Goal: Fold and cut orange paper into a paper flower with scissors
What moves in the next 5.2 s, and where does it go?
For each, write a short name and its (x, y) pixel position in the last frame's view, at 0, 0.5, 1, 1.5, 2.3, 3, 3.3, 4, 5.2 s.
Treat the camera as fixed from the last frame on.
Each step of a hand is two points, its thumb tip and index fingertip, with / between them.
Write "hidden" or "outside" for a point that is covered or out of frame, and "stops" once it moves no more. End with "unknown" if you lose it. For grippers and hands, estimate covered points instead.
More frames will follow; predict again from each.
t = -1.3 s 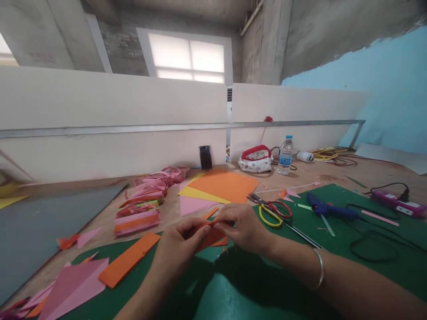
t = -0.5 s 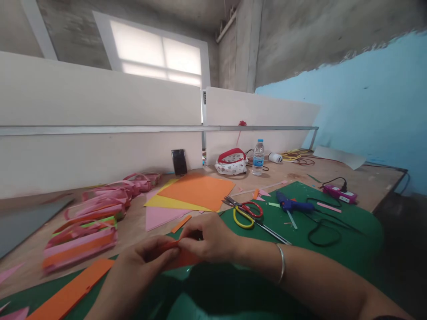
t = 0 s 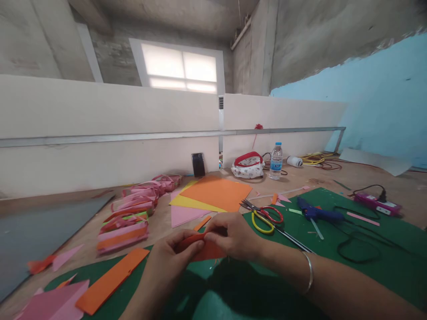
folded orange paper piece: (205, 246) (203, 244) (203, 245) (195, 240) stops
scissors with yellow and red handles: (263, 216) (263, 216) (263, 216) (259, 217) (214, 234) stops
left hand: (207, 241)/(206, 241) (204, 241)/(205, 240) (203, 238)/(203, 237) (198, 229)/(197, 225) (195, 235)/(196, 229) (186, 237)/(190, 227) (187, 235)/(190, 226) (188, 232)/(191, 226) (192, 235)/(194, 230)
right hand: (207, 237)/(204, 240) (210, 238)/(204, 241) (205, 232)/(205, 237) (251, 212)/(252, 209) (214, 246)/(203, 224) (213, 247)/(201, 223) (212, 249)/(201, 224) (216, 242)/(202, 222) (215, 241)/(208, 225)

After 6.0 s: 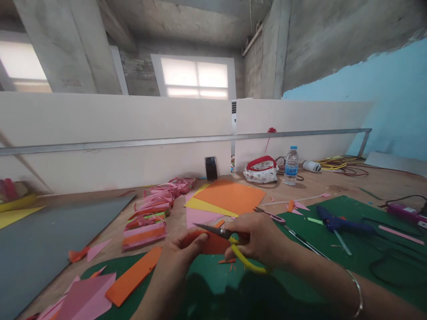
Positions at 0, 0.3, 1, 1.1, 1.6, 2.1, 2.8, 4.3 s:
left hand: (212, 234)/(212, 235) (219, 239)/(220, 237) (210, 241)/(203, 218) (210, 243)/(205, 218) (211, 240)/(206, 220) (213, 240)/(207, 221) (212, 243)/(206, 222) (214, 236)/(208, 224)
right hand: (224, 257)/(228, 243) (224, 251)/(226, 234) (230, 262)/(229, 238) (231, 262)/(228, 239) (229, 264)/(223, 236) (227, 263)/(224, 234) (227, 268)/(225, 237) (256, 208)/(257, 208)

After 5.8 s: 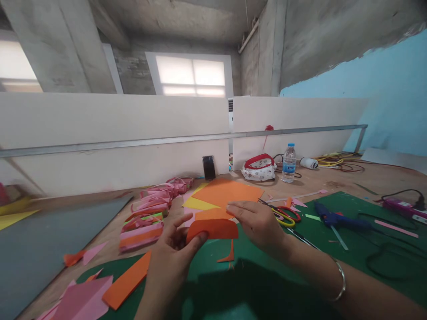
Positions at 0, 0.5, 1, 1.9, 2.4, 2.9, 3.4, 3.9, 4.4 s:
folded orange paper piece: (213, 226) (214, 227) (209, 225) (217, 252) (209, 239) (210, 240) (211, 241) (209, 237) (209, 238)
scissors with yellow and red handles: (280, 214) (280, 214) (280, 214) (280, 214) (276, 213) (246, 198) (231, 222) (230, 219) (226, 224)
left hand: (209, 229)/(194, 214) (213, 232)/(197, 211) (208, 227)/(205, 232) (221, 241)/(219, 246) (211, 232)/(209, 237) unknown
right hand: (238, 213)/(225, 211) (236, 218)/(223, 216) (227, 229)/(218, 231) (221, 233)/(224, 240) (271, 212)/(271, 208) (239, 207)/(237, 198) (231, 240)/(221, 221) (227, 234)/(222, 215) (219, 241)/(217, 218)

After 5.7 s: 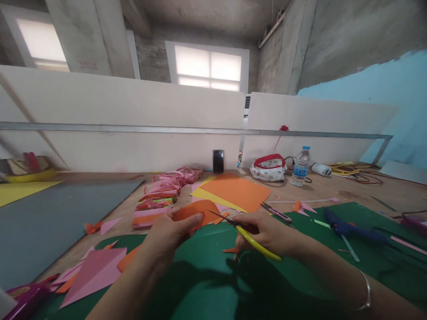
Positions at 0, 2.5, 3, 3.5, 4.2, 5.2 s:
folded orange paper piece: (200, 212) hidden hidden (215, 237) (216, 240) (219, 243)
scissors with yellow and red handles: (242, 231) (238, 238) (237, 241) (236, 247) stops
right hand: (234, 248)/(225, 234) (235, 254)/(229, 244) (229, 253)/(232, 251) (229, 262)/(218, 224) (225, 256)/(230, 239) (224, 253)/(223, 236)

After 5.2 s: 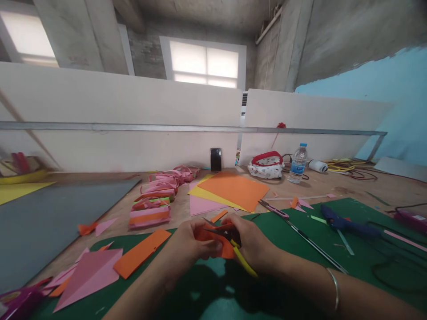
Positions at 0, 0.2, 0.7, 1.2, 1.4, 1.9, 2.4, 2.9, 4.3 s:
folded orange paper piece: (216, 241) (216, 241) (216, 241) (210, 231) (225, 255) (228, 222) (227, 236) (211, 216) (209, 215)
scissors with yellow and red handles: (234, 245) (234, 245) (234, 244) (262, 216) (242, 227) (254, 214) (261, 229) (246, 226) (246, 223)
left hand: (227, 243)/(220, 236) (228, 244)/(221, 237) (227, 243)/(222, 234) (220, 236)/(214, 218) (228, 263)/(226, 224) (229, 239)/(223, 222) (229, 239)/(233, 247) (226, 226)/(221, 224) (224, 230)/(221, 235)
right hand: (221, 251)/(221, 234) (222, 249)/(221, 235) (224, 248)/(220, 227) (253, 230)/(237, 216) (237, 237)/(226, 224) (241, 218)/(235, 202) (239, 228)/(234, 207) (230, 231)/(227, 212) (231, 230)/(226, 214)

